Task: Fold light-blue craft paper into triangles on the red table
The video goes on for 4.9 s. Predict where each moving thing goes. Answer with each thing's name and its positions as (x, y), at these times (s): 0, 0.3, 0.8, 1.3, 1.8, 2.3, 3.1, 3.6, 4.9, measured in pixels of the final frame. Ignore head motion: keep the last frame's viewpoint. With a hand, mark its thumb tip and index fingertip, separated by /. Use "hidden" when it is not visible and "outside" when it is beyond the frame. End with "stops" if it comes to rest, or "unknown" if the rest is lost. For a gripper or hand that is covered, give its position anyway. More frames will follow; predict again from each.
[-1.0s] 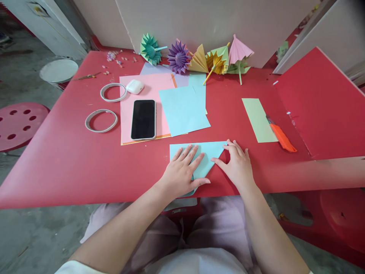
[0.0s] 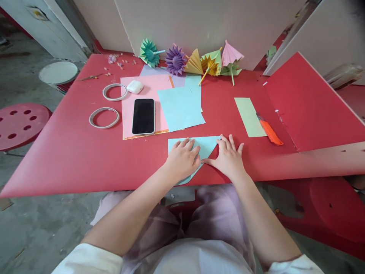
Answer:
left hand: (199, 155)/(200, 149) (206, 156)/(200, 149) (207, 159)/(206, 141) (203, 166)/(206, 144) (193, 181)/(204, 149) (190, 183)/(207, 150) (191, 185)/(208, 153) (191, 186)/(207, 153) (190, 186)/(194, 151)

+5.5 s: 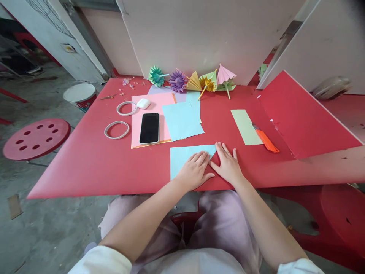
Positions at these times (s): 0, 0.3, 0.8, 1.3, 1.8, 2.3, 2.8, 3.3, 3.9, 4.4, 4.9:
left hand: (216, 176)/(212, 156) (216, 178)/(212, 158) (226, 175)/(215, 155) (225, 175)/(215, 156) (220, 177)/(217, 158) (218, 183)/(212, 162) unknown
right hand: (213, 160)/(216, 143) (220, 161)/(212, 156) (223, 155)/(217, 149) (230, 149)/(225, 142) (221, 166)/(216, 158) (218, 166)/(214, 159) (217, 167)/(211, 161) (231, 157)/(227, 151) (227, 160)/(218, 155) stops

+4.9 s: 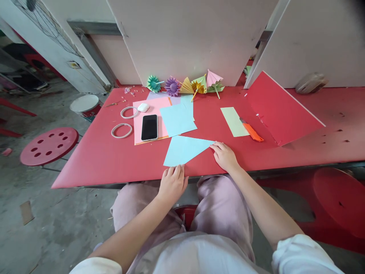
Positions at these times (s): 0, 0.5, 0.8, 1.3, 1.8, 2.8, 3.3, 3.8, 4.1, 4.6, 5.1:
folded light-blue paper: (185, 150) (185, 150) (185, 150) (174, 170) (185, 185) (185, 175) (202, 141) (199, 145) (198, 147) stops
left hand: (185, 176)/(185, 165) (179, 181)/(180, 170) (188, 188)/(191, 187) (180, 176)/(182, 179) (182, 202)/(185, 196) (176, 180)/(178, 180) (185, 146)/(185, 136) (178, 148)/(182, 141) (195, 148)/(195, 138) (198, 154)/(199, 143) (199, 161)/(202, 152)
right hand: (217, 151)/(210, 146) (216, 151)/(210, 146) (216, 152)/(211, 146) (216, 184)/(212, 180) (203, 183)/(215, 197) (207, 170)/(207, 183) (211, 150)/(214, 147) unknown

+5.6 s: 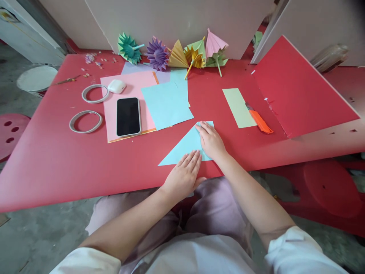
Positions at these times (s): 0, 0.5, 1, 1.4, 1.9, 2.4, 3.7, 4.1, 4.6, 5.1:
left hand: (206, 177)/(202, 156) (206, 177)/(202, 157) (206, 177)/(202, 157) (201, 173)/(200, 157) (192, 167)/(189, 151) (197, 175)/(190, 155) (198, 176)/(190, 155) (198, 176)/(190, 154) (198, 176)/(190, 154) (200, 184)/(199, 166)
right hand: (203, 133)/(195, 125) (203, 134)/(194, 125) (194, 140)/(190, 130) (210, 140)/(206, 135) (209, 140)/(205, 133) (194, 151)/(191, 148) stops

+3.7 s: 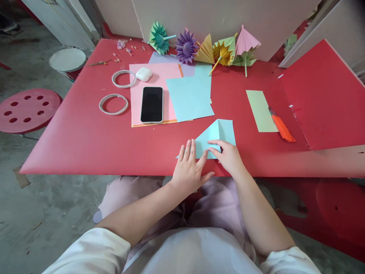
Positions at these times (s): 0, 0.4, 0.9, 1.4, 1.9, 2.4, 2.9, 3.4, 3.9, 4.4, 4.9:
left hand: (213, 172)/(208, 150) (213, 172)/(208, 150) (213, 172)/(208, 149) (215, 180)/(215, 163) (212, 182)/(217, 166) (211, 182)/(216, 167) (211, 182)/(216, 167) (210, 181)/(216, 167) (209, 181)/(216, 167) (213, 180)/(209, 159) (211, 177)/(210, 159)
right hand: (211, 148)/(207, 143) (211, 147)/(207, 143) (211, 147)/(207, 142) (212, 147)/(207, 142) (212, 148)/(208, 142) (212, 148)/(207, 142) (212, 148)/(208, 143) (212, 148)/(208, 143) (212, 148)/(208, 143) (215, 148)/(212, 142) (217, 151)/(215, 143)

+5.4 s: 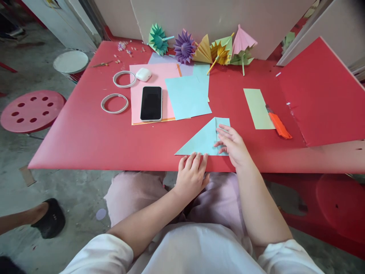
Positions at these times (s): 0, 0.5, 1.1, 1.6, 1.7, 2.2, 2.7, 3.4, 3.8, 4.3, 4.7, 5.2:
right hand: (219, 135)/(219, 126) (218, 136)/(222, 124) (214, 141)/(216, 126) (213, 149)/(212, 135) (213, 149)/(212, 136) (214, 150)/(212, 135) (213, 150)/(211, 140) (213, 149)/(204, 148) (210, 151)/(204, 147) (210, 151)/(203, 144) (214, 146)/(210, 135) (218, 133)/(221, 122)

